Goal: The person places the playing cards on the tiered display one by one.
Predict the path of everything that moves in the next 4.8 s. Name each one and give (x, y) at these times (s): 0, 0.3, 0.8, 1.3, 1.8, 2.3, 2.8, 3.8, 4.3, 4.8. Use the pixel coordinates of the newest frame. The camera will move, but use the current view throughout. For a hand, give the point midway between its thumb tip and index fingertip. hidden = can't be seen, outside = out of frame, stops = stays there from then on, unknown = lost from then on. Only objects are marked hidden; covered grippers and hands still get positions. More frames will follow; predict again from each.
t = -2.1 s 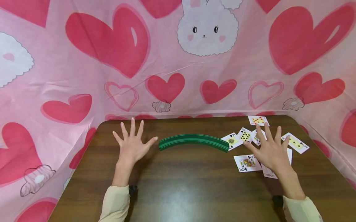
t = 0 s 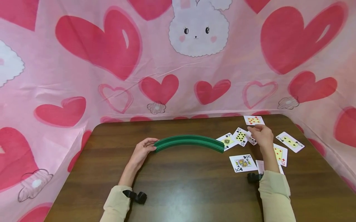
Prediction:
ten of spades playing card: (240, 136) (240, 136) (240, 136) (240, 137) (239, 138) (239, 139) (238, 138) (243, 128) (245, 124) (243, 123)
right hand: (254, 127) (253, 129) (247, 133) (245, 138) (245, 138) (243, 138) (244, 134) (250, 118) (254, 118) (255, 120)

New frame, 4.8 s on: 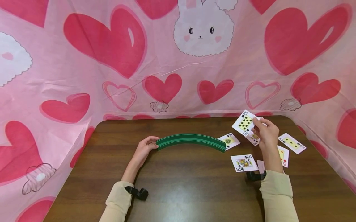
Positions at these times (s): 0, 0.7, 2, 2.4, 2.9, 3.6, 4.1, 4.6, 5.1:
ten of spades playing card: (245, 123) (233, 116) (209, 113) (200, 115) (193, 118) (185, 122) (178, 126) (172, 131) (170, 132)
right hand: (257, 120) (243, 114) (219, 109) (209, 112) (202, 113) (192, 117) (185, 121) (178, 125) (176, 127)

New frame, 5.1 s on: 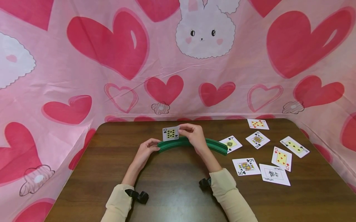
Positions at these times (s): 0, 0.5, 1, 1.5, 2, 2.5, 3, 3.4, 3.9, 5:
right hand: (177, 129) (176, 130) (175, 131) (173, 132) stops

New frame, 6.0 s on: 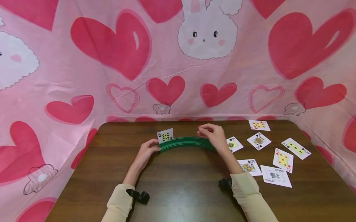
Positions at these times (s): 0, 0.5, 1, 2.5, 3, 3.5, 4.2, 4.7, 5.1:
right hand: (200, 129) (230, 123) (254, 123) (272, 129) (275, 131) unknown

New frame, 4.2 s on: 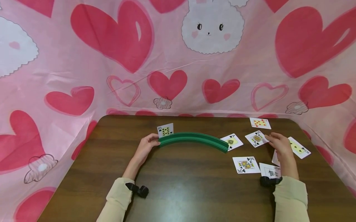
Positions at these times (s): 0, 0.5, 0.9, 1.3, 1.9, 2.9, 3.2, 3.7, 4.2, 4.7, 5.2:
king of spades playing card: (257, 139) (255, 138) (262, 137) (261, 136) (263, 132) (262, 128) (262, 127) (262, 125) stops
right hand: (271, 135) (266, 142) (269, 136) (271, 132) (271, 131) (270, 129) (269, 129) (268, 128) (269, 127) stops

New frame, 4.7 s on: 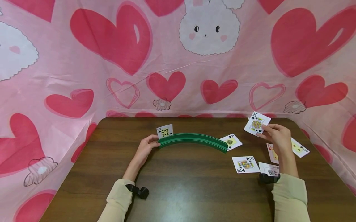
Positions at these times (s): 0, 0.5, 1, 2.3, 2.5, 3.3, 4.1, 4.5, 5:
king of spades playing card: (257, 125) (257, 122) (255, 120) (241, 117) (238, 117) (219, 114) (194, 116) (183, 120) (176, 128)
right hand: (265, 126) (265, 125) (263, 123) (248, 120) (245, 119) (225, 115) (202, 115) (190, 118) (182, 124)

